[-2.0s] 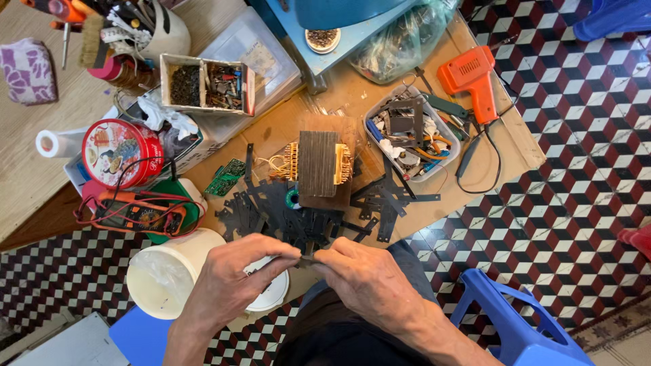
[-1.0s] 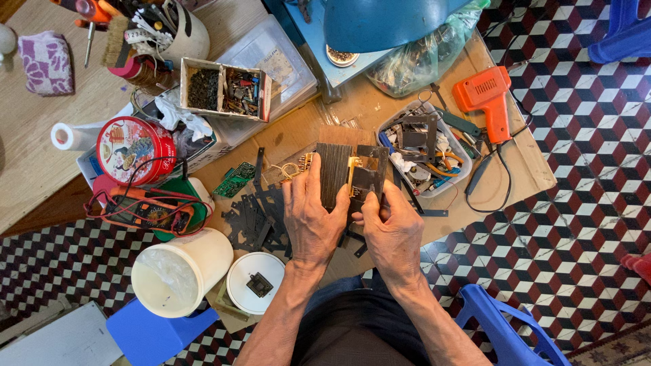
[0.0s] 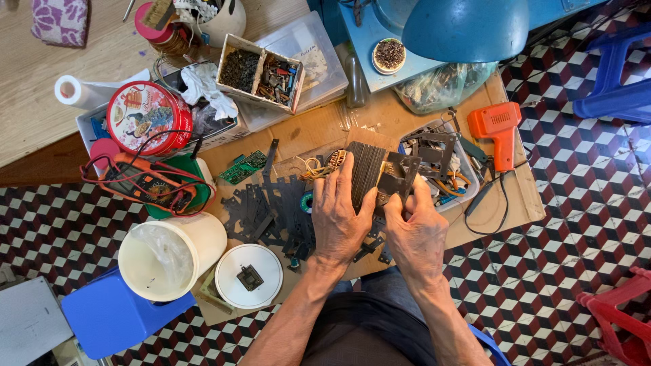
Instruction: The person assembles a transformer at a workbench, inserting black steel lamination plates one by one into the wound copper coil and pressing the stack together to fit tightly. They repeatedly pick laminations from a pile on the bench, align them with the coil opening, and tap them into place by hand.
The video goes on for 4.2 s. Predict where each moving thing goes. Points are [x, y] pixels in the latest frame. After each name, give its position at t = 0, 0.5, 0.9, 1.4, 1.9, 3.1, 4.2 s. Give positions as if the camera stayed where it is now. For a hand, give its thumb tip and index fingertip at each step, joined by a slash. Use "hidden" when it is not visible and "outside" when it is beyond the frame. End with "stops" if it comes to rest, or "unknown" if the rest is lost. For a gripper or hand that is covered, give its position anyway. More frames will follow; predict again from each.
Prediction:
black E-shaped steel lamination: [399, 177] [391, 177] [400, 175] [397, 179] [395, 175] [384, 170] hidden
left hand: [374, 192]/[348, 154] [374, 193]/[347, 154] [375, 193]/[346, 155] [374, 196]/[346, 158] [374, 196]/[347, 158] [374, 196]/[347, 158] [384, 173]/[366, 140]
right hand: [393, 196]/[407, 167] [385, 196]/[398, 166] [394, 191]/[410, 164] [393, 196]/[408, 166] [391, 192]/[407, 161] [373, 189]/[399, 152] [369, 201]/[375, 205]

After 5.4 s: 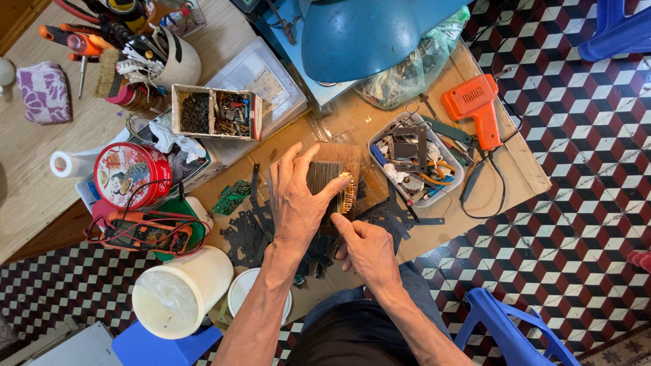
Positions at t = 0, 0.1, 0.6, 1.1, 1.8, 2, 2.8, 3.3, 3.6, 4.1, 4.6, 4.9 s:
transformer with copper coil and laminated core: [325, 185] [326, 185] [324, 182] [323, 178] [323, 173] [322, 171] [324, 172] [321, 171] [321, 171] [322, 170] [316, 177] [318, 168]
left hand: [346, 181]/[316, 148] [345, 181]/[320, 148] [342, 178]/[331, 183] [336, 170]/[330, 173] [337, 164]/[331, 169] [337, 162]/[331, 169] [334, 169]/[329, 180] [333, 172]/[327, 180] [334, 168]/[329, 178] [342, 163]/[335, 165] [326, 223]/[333, 228] [330, 203]/[333, 214]
right hand: [336, 217]/[341, 247] [335, 219]/[340, 248] [372, 178]/[369, 173] [359, 159]/[341, 151] [350, 152]/[337, 145] [351, 151]/[338, 144] [346, 153]/[339, 146] [343, 151]/[337, 147] [343, 152]/[337, 147] [347, 149]/[337, 145] [342, 143]/[342, 146] [342, 138]/[340, 139]

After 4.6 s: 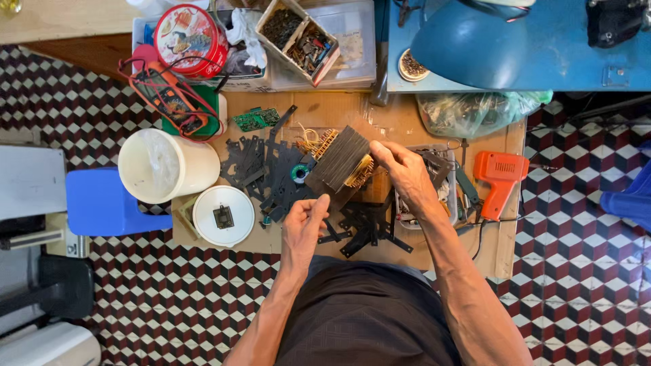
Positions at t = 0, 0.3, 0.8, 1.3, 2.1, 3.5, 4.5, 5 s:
transformer with copper coil and laminated core: [339, 161] [344, 154] [345, 153] [344, 151] [345, 152] [333, 157] [360, 147] [339, 147]
left hand: [323, 201]/[324, 208] [337, 187]/[332, 197] [342, 185]/[332, 199] [358, 166]/[326, 137] [356, 170]/[330, 139] [303, 162]/[308, 144] [321, 152]/[346, 153] [222, 138]/[256, 144]
right hand: [378, 148]/[374, 150] [380, 144]/[376, 144] [382, 142]/[385, 133] [411, 173]/[401, 170] [391, 176]/[376, 174] [392, 169]/[363, 155] [357, 164]/[380, 125] [349, 169]/[358, 128]

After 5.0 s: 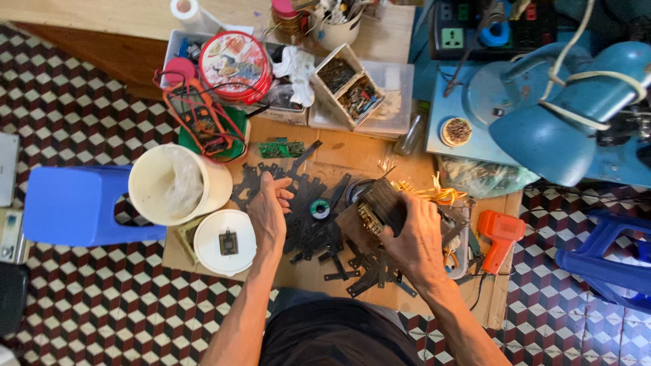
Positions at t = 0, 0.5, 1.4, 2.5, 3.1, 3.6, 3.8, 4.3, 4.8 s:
transformer with copper coil and laminated core: [387, 205] [388, 214] [392, 222] [390, 219] stops
black E-shaped steel lamination: hidden hidden [448, 240] [383, 235] [380, 231] [379, 231] [380, 231] [378, 228] [377, 225]
left hand: [266, 177]/[290, 183] [333, 205]/[329, 191] [339, 223]/[334, 206] [369, 221]/[362, 208] stops
right hand: [390, 226]/[406, 190] [431, 245]/[450, 225] [448, 239]/[457, 244] [395, 252]/[398, 244] [396, 251]/[401, 247] [401, 257]/[407, 252] [398, 253]/[404, 247] [393, 247]/[397, 242] [395, 246]/[400, 241]

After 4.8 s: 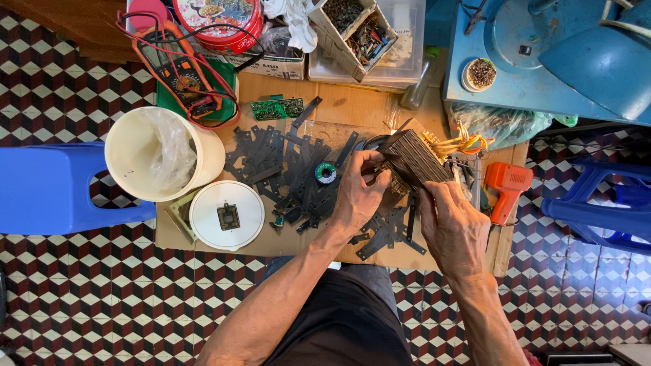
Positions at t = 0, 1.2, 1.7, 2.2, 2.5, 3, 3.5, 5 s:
left hand: [390, 172]/[380, 157] [390, 173]/[374, 148] [391, 174]/[373, 145] [391, 175]/[372, 145] [392, 173]/[373, 145] [393, 172]/[374, 145] [375, 165]/[368, 143] [377, 160]/[378, 150]
right hand: [421, 193]/[427, 187] [419, 191]/[424, 189] [416, 188]/[424, 192] [414, 186]/[423, 190] [413, 183]/[422, 185] [416, 179]/[424, 180] [419, 192]/[428, 184] [422, 194]/[426, 188]

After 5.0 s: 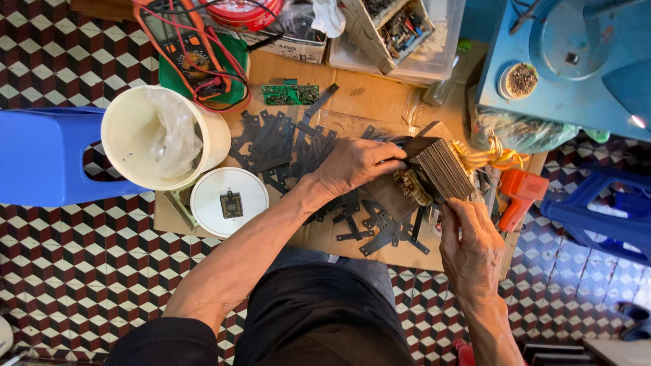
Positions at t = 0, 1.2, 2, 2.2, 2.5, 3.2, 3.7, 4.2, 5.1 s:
transformer with copper coil and laminated core: [440, 170] [442, 182] [435, 174] [435, 175] [436, 176] [436, 172] [430, 178] [424, 184] [422, 178]
left hand: [398, 166]/[400, 155] [416, 170]/[396, 167] [422, 176]/[411, 152] [418, 174]/[408, 153] [414, 175]/[405, 153] [405, 172]/[410, 135] [392, 168]/[429, 139] [392, 174]/[427, 144] [392, 167]/[422, 139]
right hand: [445, 209]/[449, 204] [449, 220]/[451, 212] [442, 205]/[455, 186] [438, 203]/[465, 184] [434, 203]/[461, 179] [433, 206]/[475, 180] [431, 215]/[468, 187] [423, 222]/[462, 192] [421, 212]/[454, 183]

